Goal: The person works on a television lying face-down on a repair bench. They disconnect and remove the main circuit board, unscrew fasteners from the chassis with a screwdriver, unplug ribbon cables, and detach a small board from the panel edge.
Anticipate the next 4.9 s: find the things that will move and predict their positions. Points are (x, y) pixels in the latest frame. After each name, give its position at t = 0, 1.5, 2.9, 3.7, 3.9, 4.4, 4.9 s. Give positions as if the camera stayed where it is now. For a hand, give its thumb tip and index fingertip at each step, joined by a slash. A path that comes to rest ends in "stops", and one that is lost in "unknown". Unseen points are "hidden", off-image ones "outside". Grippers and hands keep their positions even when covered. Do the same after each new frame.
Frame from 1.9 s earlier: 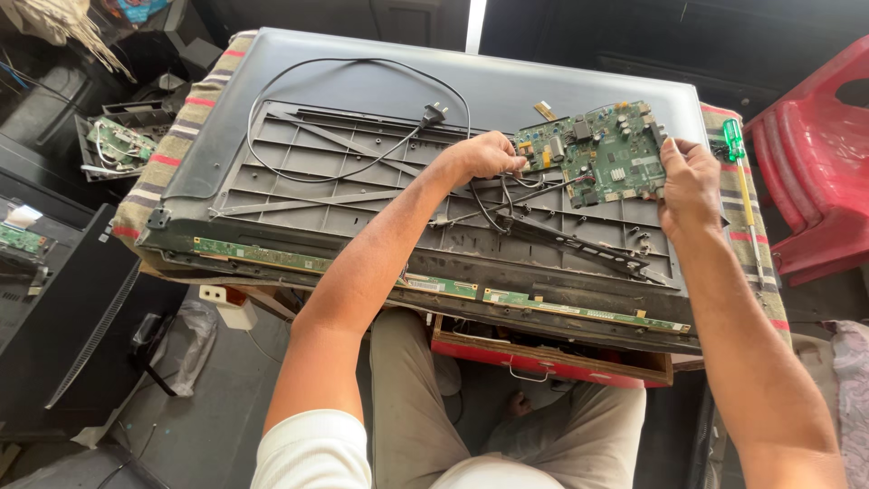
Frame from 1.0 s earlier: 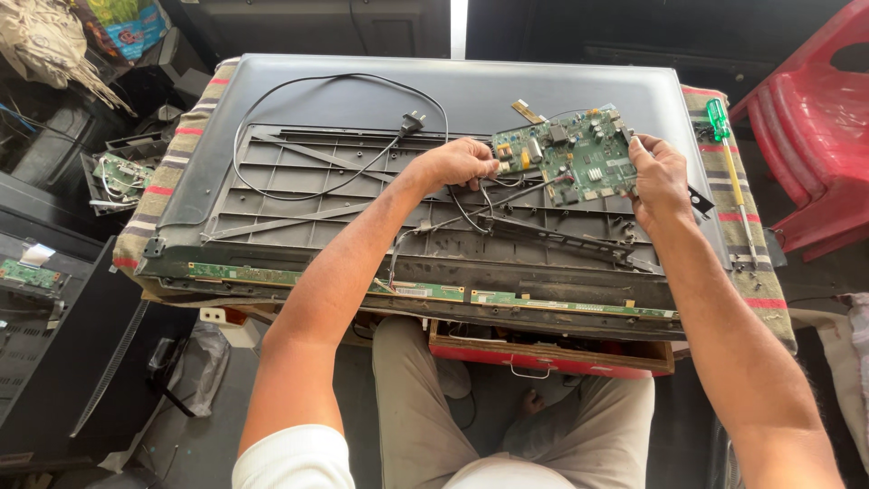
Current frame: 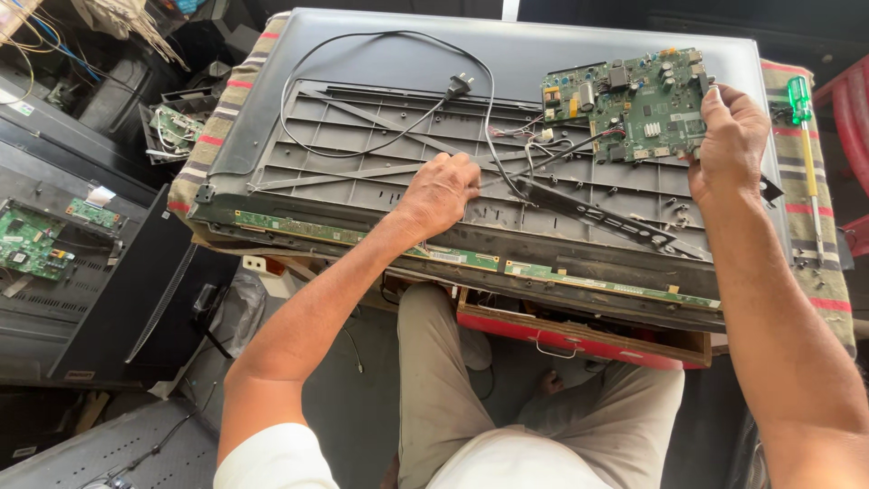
green main circuit board: (631, 103) (654, 86) (658, 108) (640, 118) (634, 120) (634, 124) (629, 131)
left hand: (476, 194)/(470, 189) (559, 85)/(560, 81) (512, 111)/(511, 108) (509, 105)/(500, 104) (516, 108)/(499, 108) (513, 108)/(511, 101) (518, 122)/(518, 112)
right hand: (713, 89)/(702, 87) (740, 64)/(718, 62) (741, 98)/(717, 94) (719, 107)/(697, 102) (711, 111)/(691, 105) (713, 118)/(694, 113) (707, 125)/(687, 116)

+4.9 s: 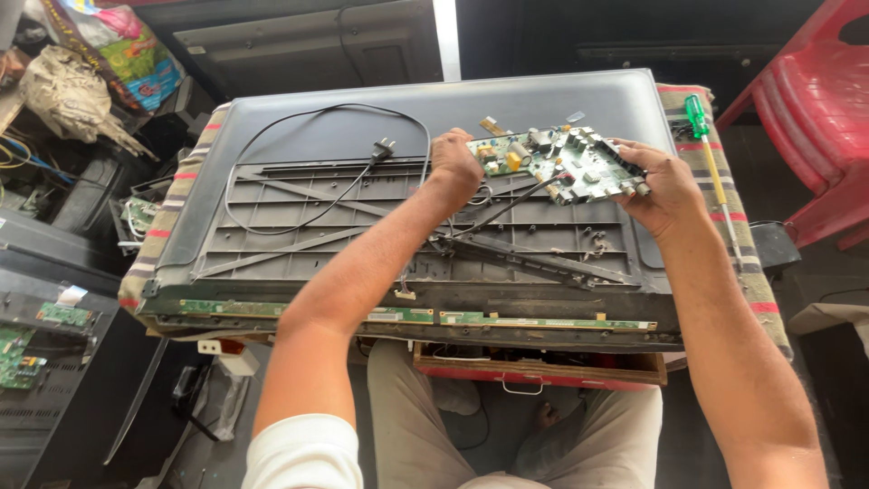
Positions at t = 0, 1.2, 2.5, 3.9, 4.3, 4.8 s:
green main circuit board: (559, 162) (572, 146) (215, 58) (88, 251) (25, 396) (246, 432)
left hand: (462, 167)/(460, 157) (474, 147)/(471, 152) (137, 192)/(110, 171) (39, 367)/(32, 354) outside (165, 441)/(162, 413)
right hand: (626, 147)/(609, 141) (649, 138)/(631, 121) (410, 54)/outside (490, 301)/(473, 292) (423, 314)/(427, 312) (222, 354)/(222, 340)

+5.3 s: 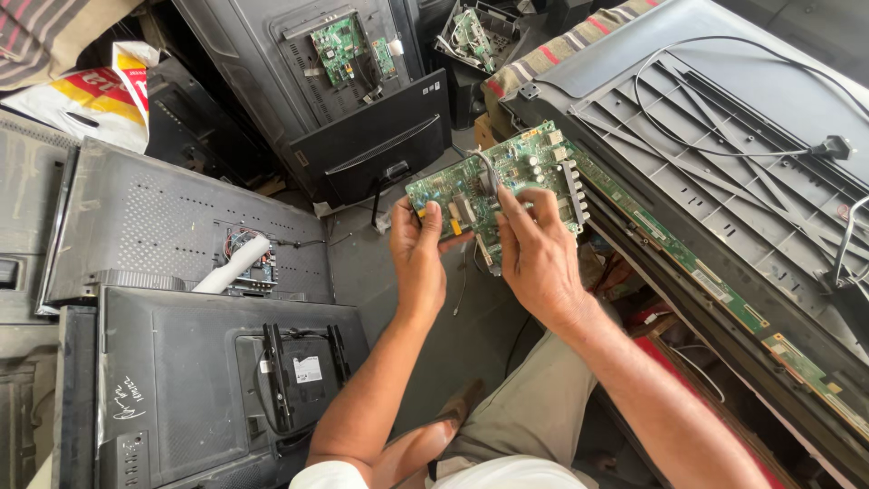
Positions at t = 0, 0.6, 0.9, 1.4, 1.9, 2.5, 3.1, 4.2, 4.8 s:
green main circuit board: (496, 190) (512, 200) (509, 210) (438, 147) (477, 293) hidden hidden hidden hidden
left hand: (430, 203)/(434, 196) (443, 235)/(444, 227) (446, 243)/(443, 232) (384, 185)/(355, 169) (432, 281)/(429, 269) (546, 210)/(559, 211) (569, 184)/(578, 190) (594, 291)/(602, 283) (808, 299)/(780, 234)
right hand: (500, 216)/(501, 187) (463, 253)/(462, 236) (466, 258)/(461, 235) (524, 268)/(517, 252) (593, 313)/(584, 311) (699, 411)/(684, 401) outside outside outside

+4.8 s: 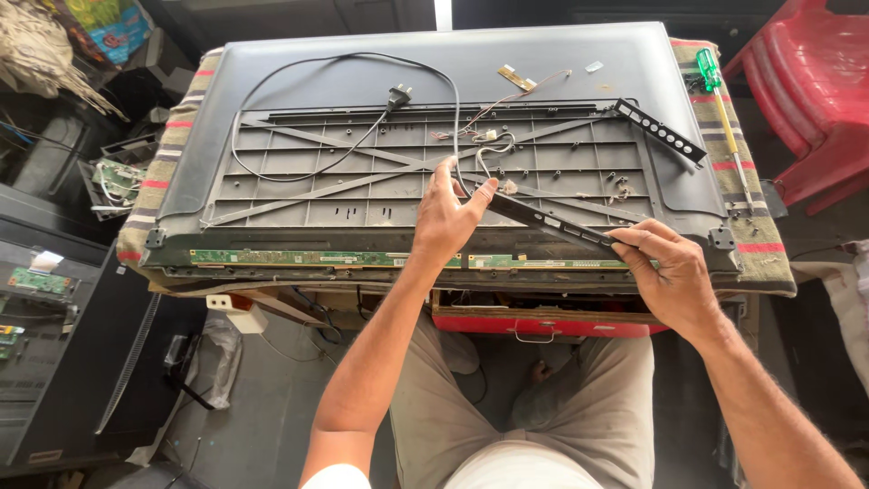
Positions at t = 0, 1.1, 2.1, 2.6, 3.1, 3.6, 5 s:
long black slotted bracket: (546, 221) (469, 142) (447, 205) (479, 234) (473, 242) (450, 253) (480, 265)
short black bracket with round holes: (660, 130) (660, 130) (643, 128) (622, 148) stops
green-handled screwdriver: (724, 120) (724, 120) (724, 120) (713, 110) (735, 79) outside (673, 10)
left hand: (494, 182)/(447, 153) (432, 150)/(442, 140) (396, 113)/(409, 99) (418, 165)/(425, 154) (417, 171)/(415, 159) (401, 173)/(393, 161) (598, 92)/(584, 101)
right hand: (617, 245)/(612, 231) (515, 145)/(506, 147) (650, 144)/(663, 140) (700, 127)/(717, 131) (723, 108)/(727, 117) (666, 6)/(661, 10) outside

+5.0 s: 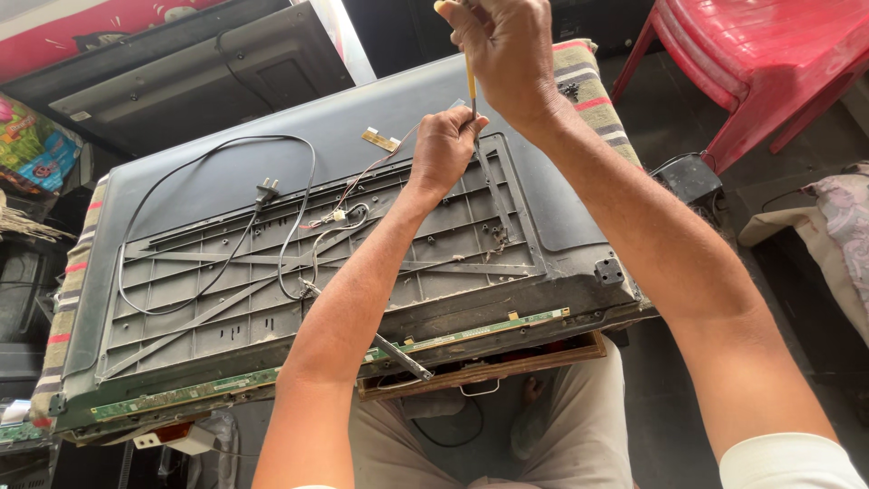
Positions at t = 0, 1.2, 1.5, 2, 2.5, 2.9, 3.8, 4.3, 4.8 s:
green-handled screwdriver: (470, 65) (468, 32) (474, 30) (492, 23) (590, 80) (626, 101) (612, 108) (599, 121) (539, 167)
left hand: (484, 118)/(475, 128) (491, 105)/(481, 119) (491, 107)/(479, 125) (488, 134)/(476, 133) (523, 114)/(517, 116) (574, 99)/(582, 98) (625, 192)/(614, 193) (322, 170)/(317, 168) (311, 205)/(305, 194)
right hand: (444, 5)/(451, 13) (456, 28)/(468, 23) (459, 29)/(470, 26) (483, 2)/(476, 4) unknown

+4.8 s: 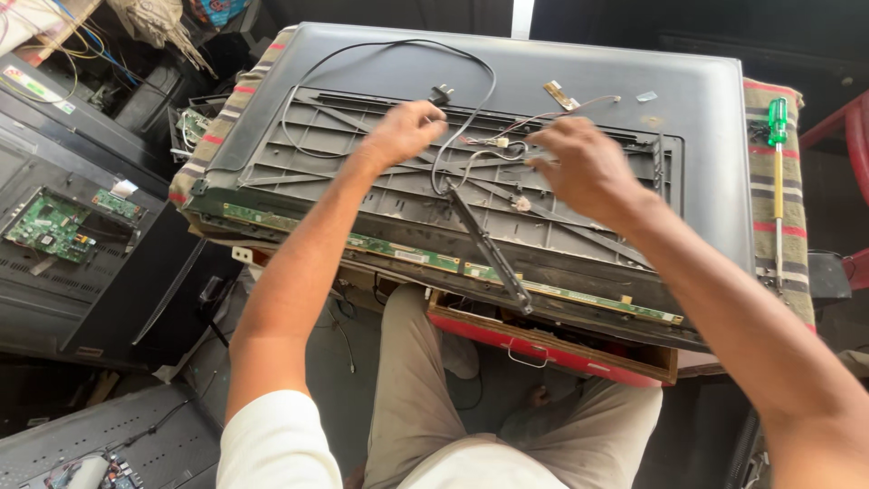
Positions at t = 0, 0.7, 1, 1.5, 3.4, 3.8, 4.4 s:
long black slotted bracket: (489, 249) (497, 249) (469, 184) (404, 34) outside outside (130, 438)
short black bracket with round holes: (659, 166) (689, 165) (647, 97) (425, 22) hidden hidden hidden
black power cord with plug: (387, 98) (387, 98) (350, 91) (351, 104) hidden (30, 431) (169, 426)
left hand: (454, 130)/(448, 119) (472, 217)/(480, 205) (465, 93)/(462, 91) (442, 6)/(457, 6) outside outside (29, 480)/(58, 485)
right hand: (542, 160)/(543, 142) (685, 164)/(705, 164) (655, 82)/(659, 98) outside unknown

